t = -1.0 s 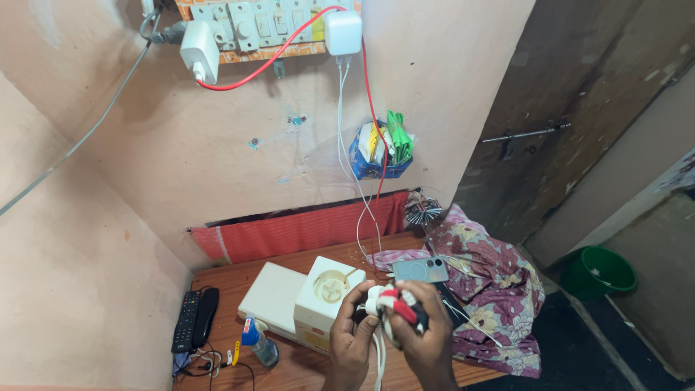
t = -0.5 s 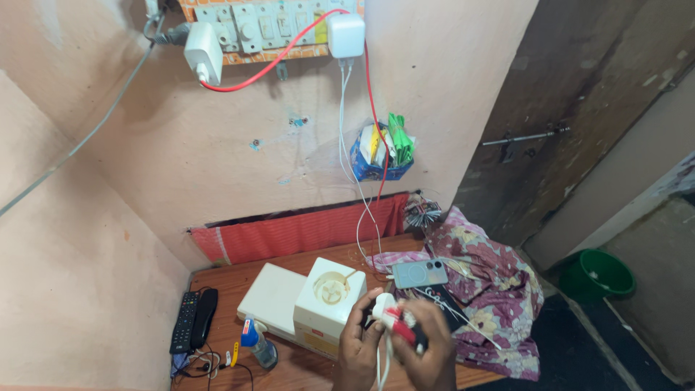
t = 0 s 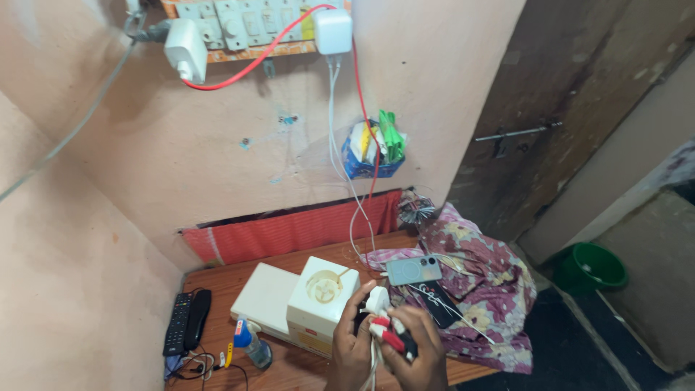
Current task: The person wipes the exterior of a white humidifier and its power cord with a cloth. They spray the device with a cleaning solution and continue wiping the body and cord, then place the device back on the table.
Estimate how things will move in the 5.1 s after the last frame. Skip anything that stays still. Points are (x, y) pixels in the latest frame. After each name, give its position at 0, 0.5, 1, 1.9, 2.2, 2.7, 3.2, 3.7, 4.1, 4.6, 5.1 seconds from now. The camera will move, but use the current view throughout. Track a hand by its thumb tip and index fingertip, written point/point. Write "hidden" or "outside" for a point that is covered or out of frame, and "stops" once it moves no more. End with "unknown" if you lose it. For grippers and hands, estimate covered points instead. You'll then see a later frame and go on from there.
red, white and black cloth: (392, 337) (403, 336) (395, 317) (399, 319) (380, 348) (374, 344) (394, 327) (407, 310) (393, 323) (381, 324) (389, 324)
white power cord with plug: (375, 331) (382, 309) (370, 290) (375, 311) (366, 303) (360, 301) (358, 282) (385, 302) (368, 299) (365, 319) (371, 323)
left hand: (374, 315)/(370, 285) (377, 312)/(374, 280) (371, 290)/(361, 260) (378, 307)/(368, 281) (359, 292)/(347, 266) (349, 285)/(337, 259) (327, 280)/(304, 255) (372, 302)/(382, 289) (350, 294)/(354, 285) (367, 321)/(360, 316) (365, 327)/(361, 326)
right hand: (383, 340)/(394, 308) (395, 339)/(407, 307) (382, 324)/(395, 292) (383, 331)/(387, 298) (371, 363)/(369, 329) (366, 356)/(362, 320) (382, 334)/(380, 310) (397, 324)/(389, 294) (383, 331)/(380, 297) (371, 329)/(368, 298) (382, 328)/(377, 299)

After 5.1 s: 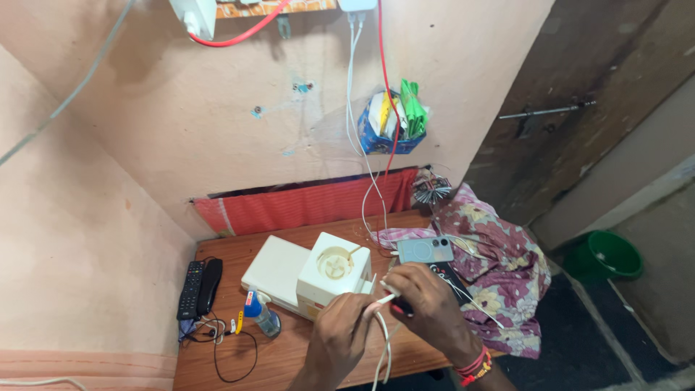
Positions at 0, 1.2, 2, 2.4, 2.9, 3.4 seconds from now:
red, white and black cloth: (400, 305) (392, 242) (366, 240) (369, 237) (349, 224) (347, 227)
white power cord with plug: (381, 303) (357, 247) (350, 258) (341, 250) (333, 338) (330, 333)
left hand: (375, 307)/(371, 306) (336, 261)/(344, 255) (335, 264)/(346, 273) (315, 272)/(326, 287) (327, 267)/(336, 276) (320, 266)/(327, 271)
right hand: (392, 309)/(389, 279) (385, 255)/(377, 234) (359, 257)/(350, 240) (357, 242)/(353, 223) (338, 259)/(327, 245) (343, 260)/(330, 245)

